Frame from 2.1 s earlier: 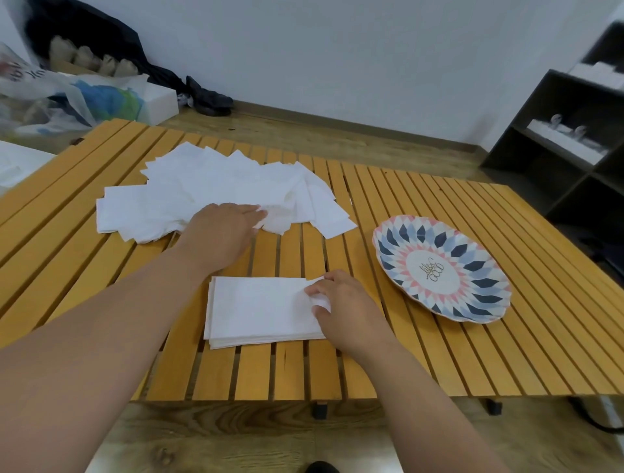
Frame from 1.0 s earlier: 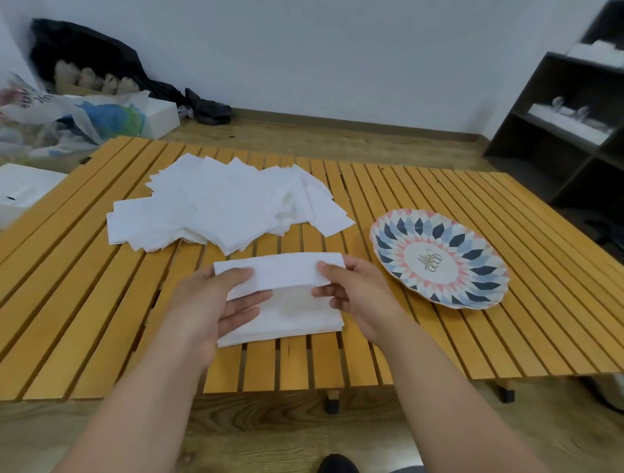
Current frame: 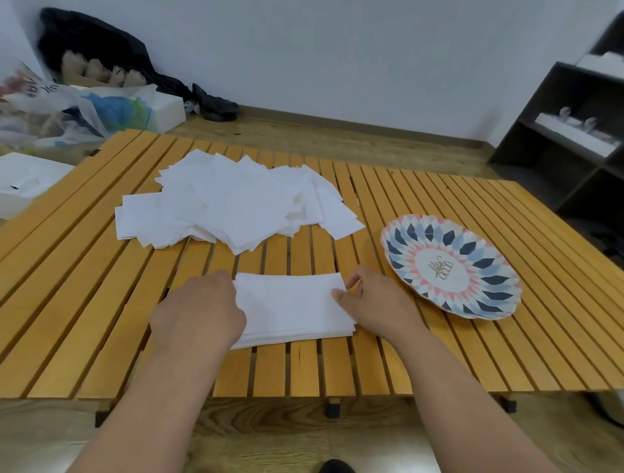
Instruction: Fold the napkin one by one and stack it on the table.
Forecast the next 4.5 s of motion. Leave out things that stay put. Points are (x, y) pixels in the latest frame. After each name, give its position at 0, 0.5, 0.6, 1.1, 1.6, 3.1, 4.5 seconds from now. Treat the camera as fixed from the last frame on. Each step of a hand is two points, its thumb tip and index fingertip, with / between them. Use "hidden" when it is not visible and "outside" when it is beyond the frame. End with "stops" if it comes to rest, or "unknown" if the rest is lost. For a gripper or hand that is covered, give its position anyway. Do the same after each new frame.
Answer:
white paper napkin: hidden (322, 205) (321, 203) (319, 201) (323, 199) (292, 305) (297, 304)
left hand: (227, 301)/(228, 286) (227, 291)/(229, 276) (227, 291)/(230, 274) (233, 284)/(231, 268) (235, 280)/(231, 268) (263, 271)/(262, 270) (278, 293)/(290, 266)
right hand: (335, 289)/(347, 287) (339, 226)/(335, 225) (330, 225)/(331, 220) (326, 218)/(331, 221) (346, 201)/(345, 210) (318, 280)/(321, 278) (321, 221)/(313, 213)

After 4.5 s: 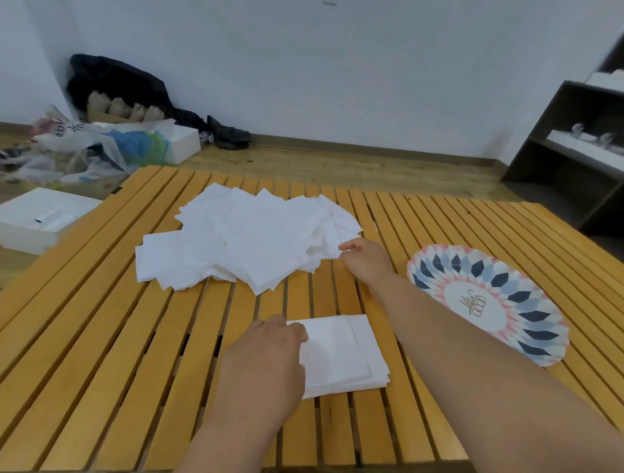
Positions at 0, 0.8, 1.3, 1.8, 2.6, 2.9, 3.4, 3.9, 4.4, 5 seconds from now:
white paper napkin: (338, 234) (333, 235) (349, 223) (360, 282) (333, 344) (317, 365) (325, 364) stops
white paper napkin: hidden hidden (327, 270) (327, 270) (327, 270) (327, 270) (327, 270) (352, 271) (344, 344) (333, 309)
left hand: (304, 341)/(316, 310) (295, 343)/(306, 317) (293, 346)/(305, 318) (308, 274)/(311, 279) (283, 331)/(265, 345) (266, 356)/(255, 369) (268, 336)/(251, 328) (307, 314)/(302, 278) (334, 297)/(334, 299) (294, 284)/(298, 288)
right hand: (343, 256)/(335, 247) (335, 256)/(330, 245) (366, 208)/(360, 200) (393, 264)/(396, 248) (358, 326)/(366, 297) (346, 338)/(342, 327) (340, 305)/(324, 301) (370, 258)/(369, 247) (386, 267)/(376, 261) (347, 303)/(338, 294)

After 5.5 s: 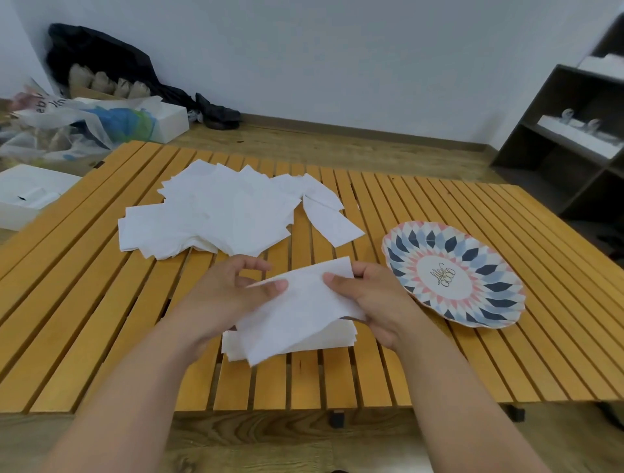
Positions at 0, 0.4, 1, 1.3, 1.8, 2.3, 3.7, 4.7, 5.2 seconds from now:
white paper napkin: hidden hidden hidden (245, 212) (243, 214) (238, 227) (304, 292) (295, 312) (294, 313)
left hand: (287, 283)/(278, 270) (256, 309)/(258, 298) (265, 280)/(269, 279) (252, 247)/(246, 229) (231, 213)/(229, 216) (212, 233)/(217, 246) (256, 279)/(274, 265) (229, 283)/(252, 277) (207, 235)/(204, 222)
right hand: (323, 279)/(320, 273) (317, 289)/(329, 296) (309, 287)/(302, 278) (290, 313)/(294, 290) (295, 309)/(300, 288) (298, 307)/(302, 286) (341, 286)/(332, 266) (351, 290)/(333, 296) (340, 284)/(330, 289)

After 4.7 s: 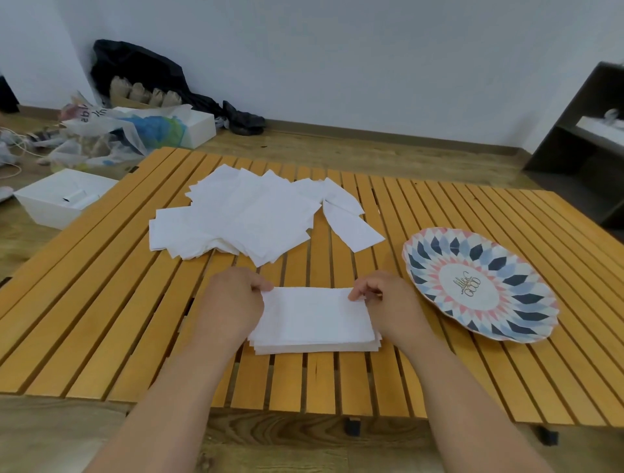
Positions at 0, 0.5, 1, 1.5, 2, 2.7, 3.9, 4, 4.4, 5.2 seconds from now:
white paper napkin: (268, 219) (268, 219) (266, 220) (301, 253) (319, 313) (312, 316) (312, 316) (312, 316) hidden hidden
white paper napkin: hidden hidden hidden hidden (269, 214) (269, 214) (275, 216) (280, 195) (331, 258) (314, 307)
left hand: (249, 284)/(271, 279) (229, 237)/(227, 224) (235, 226)/(226, 226) (266, 223)/(272, 218) (272, 289)/(279, 277) (275, 260)/(282, 252) (251, 194)/(260, 197) (256, 179)/(263, 178) (270, 237)/(294, 213) (269, 290)/(262, 304)
right hand: (370, 296)/(351, 301) (358, 290)/(348, 293) (337, 297)/(339, 285) (361, 250)/(370, 235) (347, 297)/(355, 268) (339, 305)/(344, 267) (341, 274)/(354, 247) (347, 253)/(357, 235) (353, 255)/(327, 245) (350, 287)/(352, 271)

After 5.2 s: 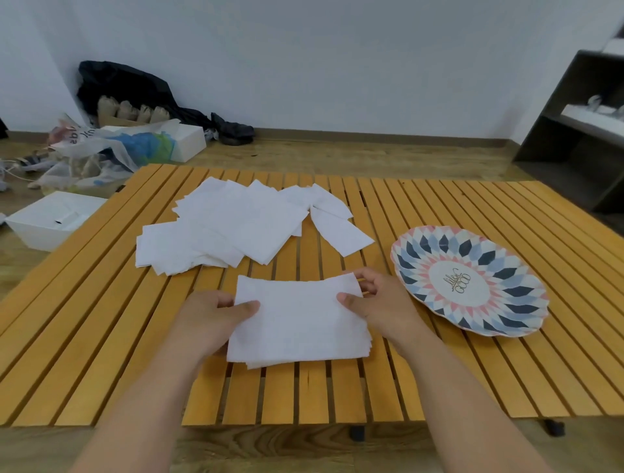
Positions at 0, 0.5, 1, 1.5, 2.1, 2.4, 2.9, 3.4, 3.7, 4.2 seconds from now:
white paper napkin: (258, 222) (258, 222) (258, 222) (270, 229) (270, 218) (305, 279) (304, 312) (303, 324) stops
left hand: (256, 302)/(250, 317) (249, 298)/(230, 292) (266, 257)/(268, 245) (244, 229)/(246, 232) (254, 190)/(257, 193) (266, 262)/(269, 263) (260, 273)/(258, 282) (251, 296)/(250, 292) (261, 301)/(246, 293) (254, 304)/(244, 287)
right hand: (338, 294)/(340, 277) (338, 302)/(345, 269) (338, 289)/(343, 251) (336, 286)/(338, 251) (342, 256)/(349, 238) (345, 250)/(319, 254) (340, 290)/(343, 284) (337, 297)/(346, 284) (343, 304)/(358, 286) (353, 299)/(354, 282)

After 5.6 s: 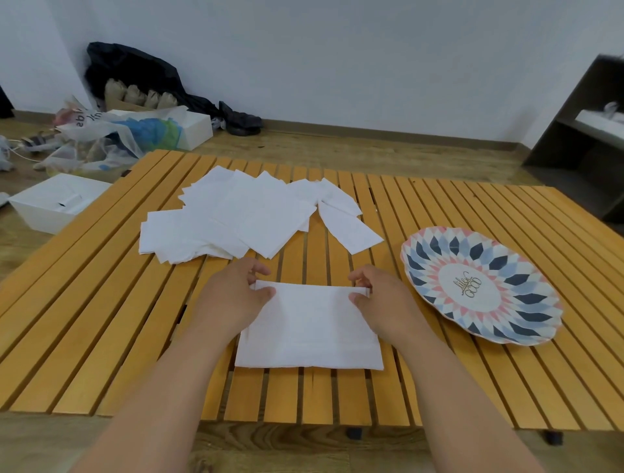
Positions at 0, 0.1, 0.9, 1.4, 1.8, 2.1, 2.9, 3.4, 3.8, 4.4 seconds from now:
white paper napkin: (311, 325) (310, 321) (309, 313) (312, 321) (313, 321) (311, 321) (308, 313) (301, 250) (285, 247) (335, 287)
left hand: (272, 283)/(269, 269) (271, 277)/(274, 262) (263, 272)/(270, 262) (304, 329)/(307, 309) (296, 308)/(301, 312) (294, 343)/(299, 336) (264, 266)/(265, 248) (256, 206)/(259, 183) (272, 187)/(281, 157) (331, 246)/(333, 244)
right hand: (351, 290)/(347, 274) (354, 283)/(348, 272) (354, 270)/(348, 261) (324, 333)/(322, 308) (332, 319)/(333, 320) (324, 339)/(325, 329) (348, 272)/(363, 255) (368, 225)/(361, 201) (304, 248)/(306, 256) (355, 243)/(336, 248)

